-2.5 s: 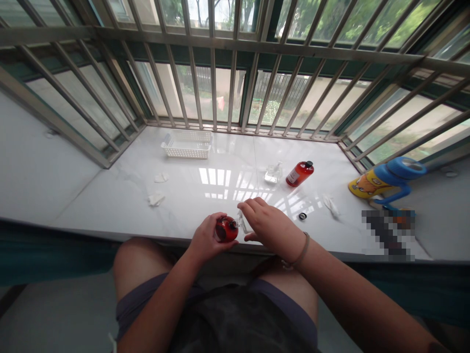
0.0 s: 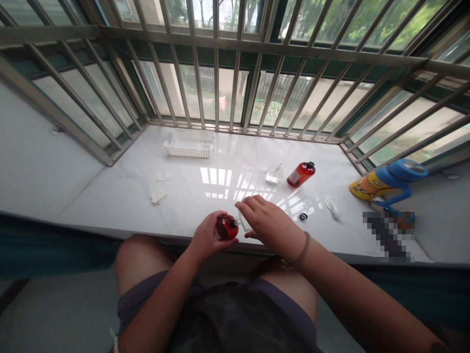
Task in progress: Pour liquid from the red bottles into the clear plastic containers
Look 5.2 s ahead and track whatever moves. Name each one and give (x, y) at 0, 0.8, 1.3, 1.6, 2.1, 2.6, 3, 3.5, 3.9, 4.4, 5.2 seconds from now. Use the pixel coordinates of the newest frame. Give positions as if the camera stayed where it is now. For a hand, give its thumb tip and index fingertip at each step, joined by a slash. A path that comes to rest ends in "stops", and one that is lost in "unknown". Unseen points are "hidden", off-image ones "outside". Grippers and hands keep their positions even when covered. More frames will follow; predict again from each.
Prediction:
clear square plastic container: (246, 223) (246, 222) (246, 222) (246, 222) (246, 222) (247, 221) (247, 221) (247, 220) (247, 218) (247, 212) (248, 202)
right hand: (250, 235)/(237, 211) (249, 230)/(236, 208) (247, 221)/(236, 209) (247, 219)/(236, 209) (247, 215)/(234, 208) stops

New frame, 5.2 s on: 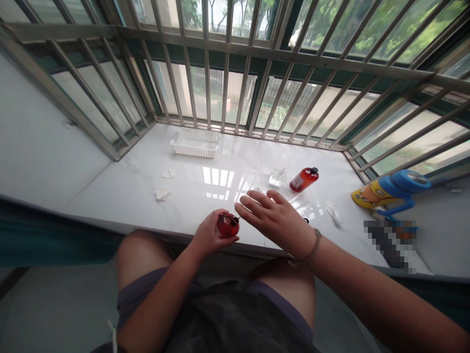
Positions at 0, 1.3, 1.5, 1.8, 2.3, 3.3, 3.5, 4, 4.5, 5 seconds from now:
red bottle: (228, 227) (228, 225) (229, 224) (228, 224) (227, 224) (225, 224) (226, 225) (220, 216) (202, 192) (179, 201)
clear square plastic container: (253, 203) (241, 206) (240, 206) hidden hidden hidden (229, 220) (269, 224) (280, 222) (279, 222)
left hand: (237, 238)/(227, 214) (238, 237)/(227, 213) (238, 237)/(227, 213) (238, 237)/(227, 213) (238, 237)/(227, 212) (236, 237)/(225, 213) (236, 238)/(225, 213) (231, 226)/(220, 205) (215, 196)/(197, 180) (192, 201)/(172, 190)
right hand: (252, 213)/(237, 209) (245, 215)/(233, 213) (244, 215)/(232, 213) (244, 214)/(231, 210) (241, 212)/(230, 209) (237, 211)/(226, 212) (243, 218)/(228, 206) (262, 232)/(269, 212) (276, 228)/(284, 210) (305, 229)/(308, 221)

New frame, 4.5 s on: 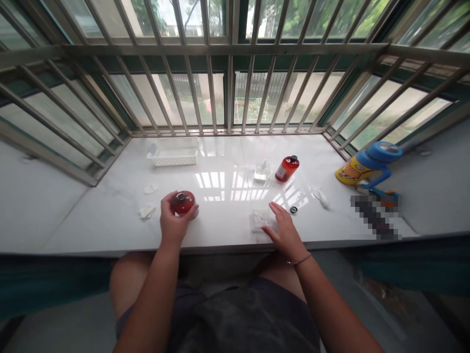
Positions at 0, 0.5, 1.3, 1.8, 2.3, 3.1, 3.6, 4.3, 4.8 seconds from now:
red bottle: (183, 204) (161, 218) (197, 210) (232, 212) (237, 216) (237, 217) (236, 217) (234, 216) (234, 210)
black bottle cap: (294, 210) (294, 210) (287, 211) (247, 212) (241, 210) (239, 212) (239, 211) (237, 211) (237, 197)
left hand: (196, 205)/(176, 193) (175, 215)/(153, 207) (209, 214)/(193, 200) (241, 221)/(228, 201) (246, 226)/(235, 204) (247, 227)/(234, 205) (246, 226)/(234, 205) (238, 218)/(227, 205) (237, 237)/(226, 215)
right hand: (264, 225)/(270, 204) (294, 220)/(295, 210) (285, 212)/(288, 207) (249, 218)/(242, 207) (243, 216)/(237, 202) (244, 221)/(251, 203) (244, 221)/(248, 205) (236, 213)/(242, 211) (239, 202)/(239, 198)

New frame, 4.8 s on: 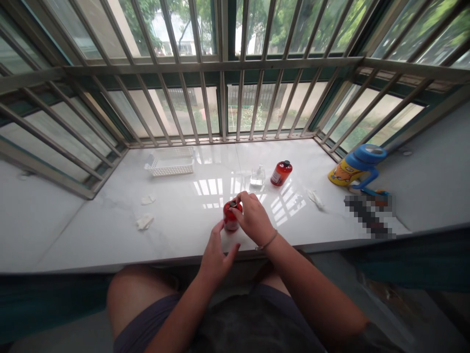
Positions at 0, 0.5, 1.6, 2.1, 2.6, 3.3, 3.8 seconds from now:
red bottle: (231, 217) (261, 192) (267, 191) stops
clear square plastic container: (256, 226) (256, 226) (244, 234) (239, 237) stops
black bottle cap: (234, 204) (268, 182) (273, 181) stops
white pump top: (313, 198) (313, 198) (313, 208) (256, 230) (242, 231) (249, 236) (251, 235)
left hand: (235, 244)/(224, 222) (229, 254)/(230, 243) (250, 243)/(245, 223) (246, 244)/(241, 224) stops
right hand: (236, 208)/(236, 205) (265, 185)/(268, 173) (307, 210)/(309, 208) (258, 234)/(257, 227) (244, 234)/(239, 219) (250, 243)/(251, 221) (253, 239)/(255, 223)

